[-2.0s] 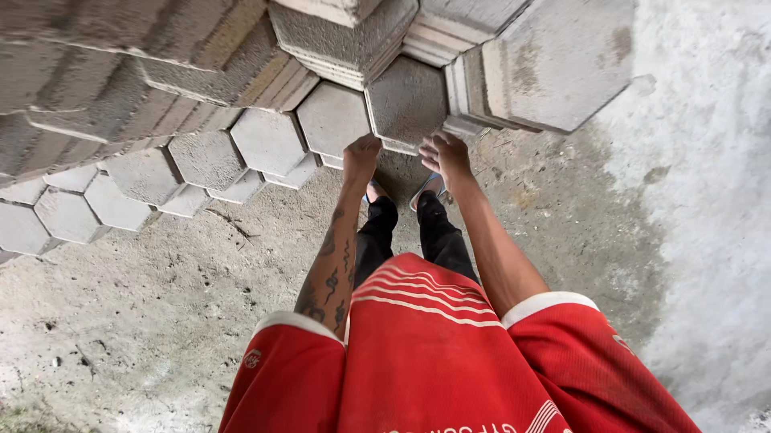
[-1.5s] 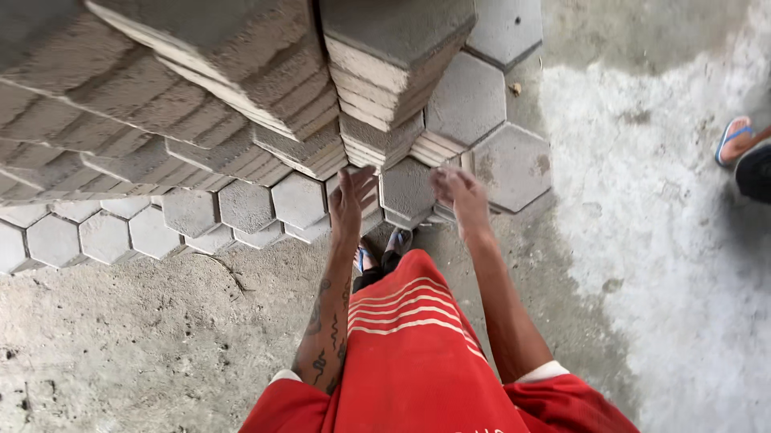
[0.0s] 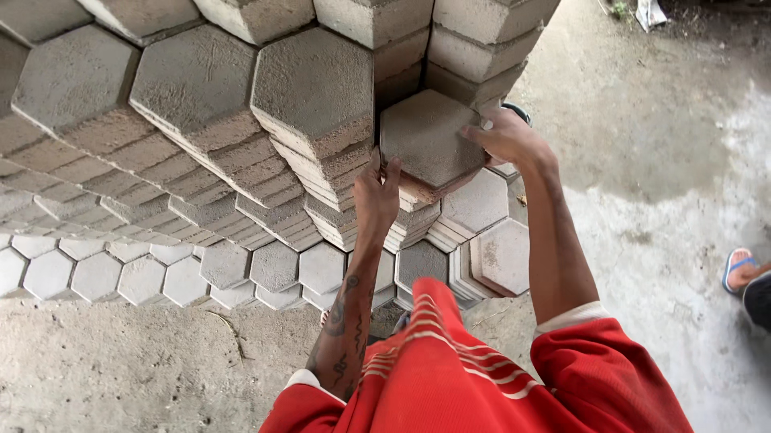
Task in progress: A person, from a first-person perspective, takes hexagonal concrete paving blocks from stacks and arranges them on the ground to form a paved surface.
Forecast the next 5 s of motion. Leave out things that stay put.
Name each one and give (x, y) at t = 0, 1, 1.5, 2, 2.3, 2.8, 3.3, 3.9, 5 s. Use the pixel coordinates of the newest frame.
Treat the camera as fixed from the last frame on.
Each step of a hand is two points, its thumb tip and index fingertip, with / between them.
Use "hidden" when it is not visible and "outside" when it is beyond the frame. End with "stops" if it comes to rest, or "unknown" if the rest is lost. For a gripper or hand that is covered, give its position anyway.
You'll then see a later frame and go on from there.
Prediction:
hexagonal concrete paving block: (431, 136) (433, 157) (433, 232) (422, 282) (429, 265) stops
left hand: (398, 162)/(380, 155) (385, 182)/(388, 169) (384, 233)/(385, 209) (405, 275)/(397, 260) (416, 258)/(407, 248) (408, 259)/(409, 263) (406, 260)/(408, 258) (396, 281)/(393, 282) (402, 185)/(403, 195)
right hand: (467, 132)/(478, 119) (461, 177)/(485, 141) (458, 265)/(479, 257) (444, 293)/(450, 293) (449, 272)/(455, 275) (445, 269)/(441, 275) (447, 285)/(440, 287) (444, 287)/(444, 287) (455, 176)/(447, 185)

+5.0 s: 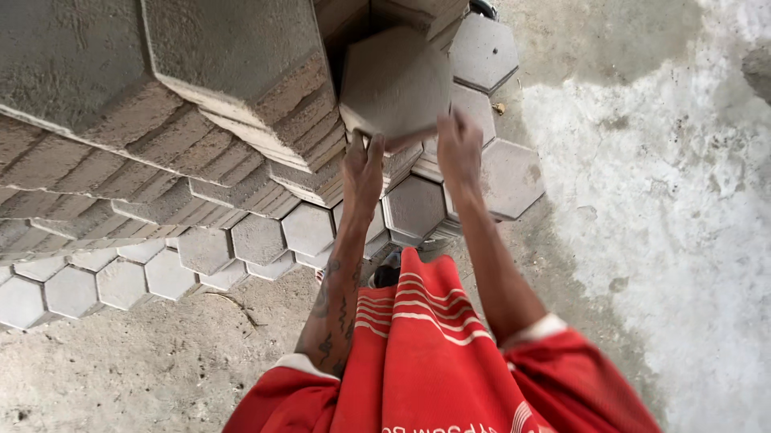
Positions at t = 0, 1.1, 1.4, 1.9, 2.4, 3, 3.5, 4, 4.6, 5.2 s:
hexagonal concrete paving block: (395, 84) (425, 135) (446, 183) (430, 217) (432, 206) (430, 194) stops
hexagonal concrete paving block: hidden hidden hidden hidden hidden hidden hidden (389, 92) (402, 103) (400, 118)
left hand: (378, 138)/(382, 149) (374, 164)/(373, 151) (395, 203)/(383, 182) (413, 212)/(401, 202) (404, 222)/(400, 227) (399, 211)/(393, 202) (405, 214)/(399, 200) (376, 166)/(374, 154) (373, 146)/(354, 134) (385, 138)/(358, 128)
right hand: (441, 113)/(432, 125) (460, 133)/(473, 105) (480, 209)/(488, 191) (448, 233)/(455, 232) (447, 223)/(450, 226) (449, 212)/(450, 215) (452, 213)/(453, 216) (437, 92)/(429, 98) (460, 129)/(451, 142) (425, 104)/(434, 95)

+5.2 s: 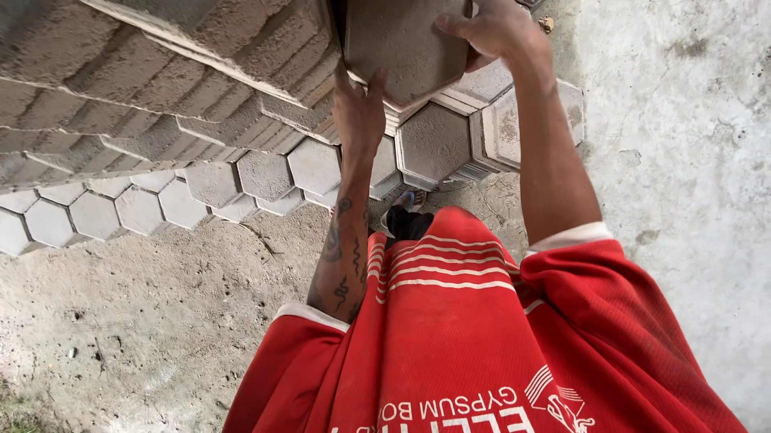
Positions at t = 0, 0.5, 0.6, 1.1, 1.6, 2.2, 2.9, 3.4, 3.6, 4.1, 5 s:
hexagonal concrete paving block: (404, 42) (433, 96) (441, 117) (446, 158) (446, 149) (448, 129) (446, 131) (425, 141) stops
hexagonal concrete paving block: hidden hidden hidden hidden (393, 32) (393, 32) (393, 32) (393, 32) (393, 32) (398, 65) (446, 158)
left hand: (382, 70)/(350, 55) (397, 128)/(366, 84) (404, 147)/(380, 114) (422, 162)/(408, 140) (418, 152)/(410, 163) (407, 126)/(408, 144) (415, 153)/(403, 140) (351, 123)/(357, 114) (343, 125)/(344, 111) (363, 102)/(360, 94) (420, 150)/(403, 143)
right hand: (438, 21)/(453, 8) (462, 115)/(496, 83) (468, 147)/(499, 118) (462, 176)/(482, 169) (465, 175)/(464, 176) (475, 154)/(467, 162) (456, 149)/(477, 148) (446, 23)/(458, 12) (434, 42)/(422, 51) (448, 62)/(476, 43) (478, 174)/(497, 154)

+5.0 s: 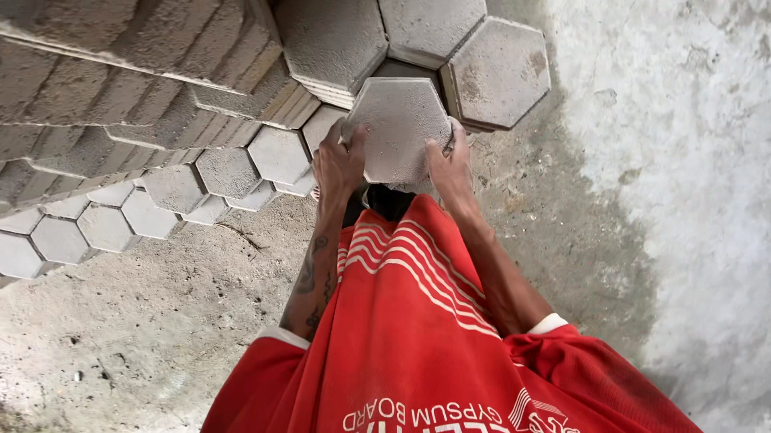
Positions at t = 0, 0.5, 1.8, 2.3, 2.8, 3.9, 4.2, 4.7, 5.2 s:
hexagonal concrete paving block: (398, 130) (407, 123) (408, 101) (399, 112) stops
hexagonal concrete paving block: hidden hidden hidden hidden outside outside outside (25, 88) (213, 201)
left hand: (365, 126)/(348, 120) (368, 122)/(373, 134) (366, 106)/(361, 102) (340, 127)/(339, 120) outside outside outside (29, 157)/outside (157, 222)/(144, 188)
right hand: (430, 144)/(449, 119) (439, 150)/(453, 141) (448, 133)/(443, 136) (420, 135)/(434, 132) (101, 49)/outside outside outside (103, 125)/(135, 22) (268, 226)/(289, 203)

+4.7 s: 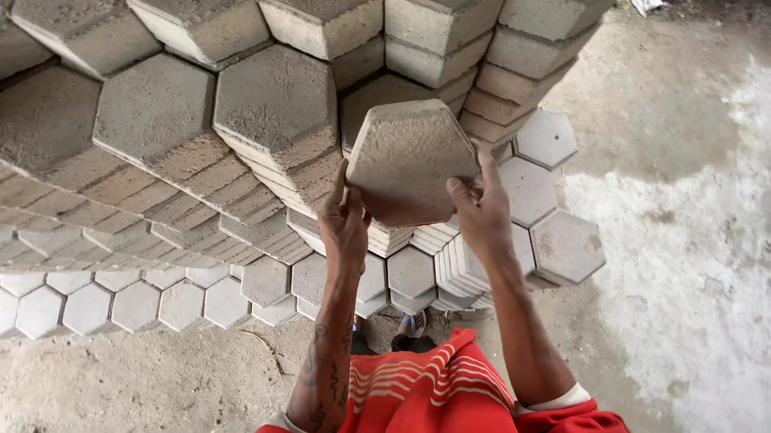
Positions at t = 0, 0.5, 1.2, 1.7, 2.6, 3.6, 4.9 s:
hexagonal concrete paving block: (410, 162) (399, 266) (405, 291) (411, 280) (412, 274) (416, 268) (416, 268)
hexagonal concrete paving block: (376, 94) (376, 94) (376, 94) (376, 94) (376, 94) (376, 94) (399, 163)
left hand: (354, 197)/(346, 171) (354, 264)/(350, 243) (392, 277)/(390, 267) (395, 273)/(394, 276) (396, 270)/(393, 265) (351, 186)/(345, 165) (360, 202)/(347, 181)
right hand: (455, 178)/(480, 148) (428, 286)/(444, 273) (426, 292)/(434, 292) (425, 284)/(429, 287) (433, 280)/(429, 282) (428, 132)/(416, 149) (432, 153)/(442, 138)

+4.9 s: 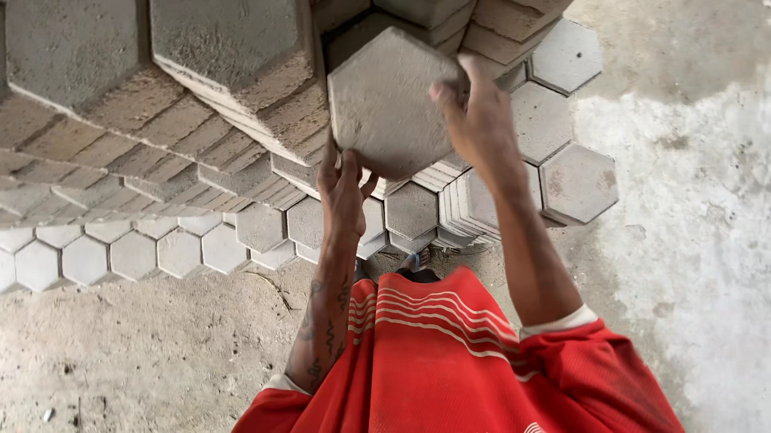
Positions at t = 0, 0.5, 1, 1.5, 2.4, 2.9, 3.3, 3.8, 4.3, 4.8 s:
hexagonal concrete paving block: (395, 102) (406, 183) (404, 234) (410, 221) (421, 204) (414, 207) stops
hexagonal concrete paving block: hidden hidden hidden hidden hidden hidden (375, 70) (375, 70) (389, 92) (388, 111)
left hand: (349, 151)/(332, 124) (360, 200)/(354, 173) (378, 223)/(378, 216) (385, 219)/(381, 209) (395, 206)/(396, 211) (389, 201)/(390, 199) (359, 173)/(367, 164) (356, 145)/(341, 124) (358, 132)/(363, 131) (356, 140)/(342, 121)
right hand: (437, 88)/(450, 65) (449, 200)/(459, 179) (426, 238)/(435, 246) (432, 226)/(437, 228) (440, 220)/(433, 225) (432, 219)/(438, 223) (435, 147)/(436, 147) (425, 99)/(423, 134) (432, 61)/(448, 43) (428, 85)/(434, 82)

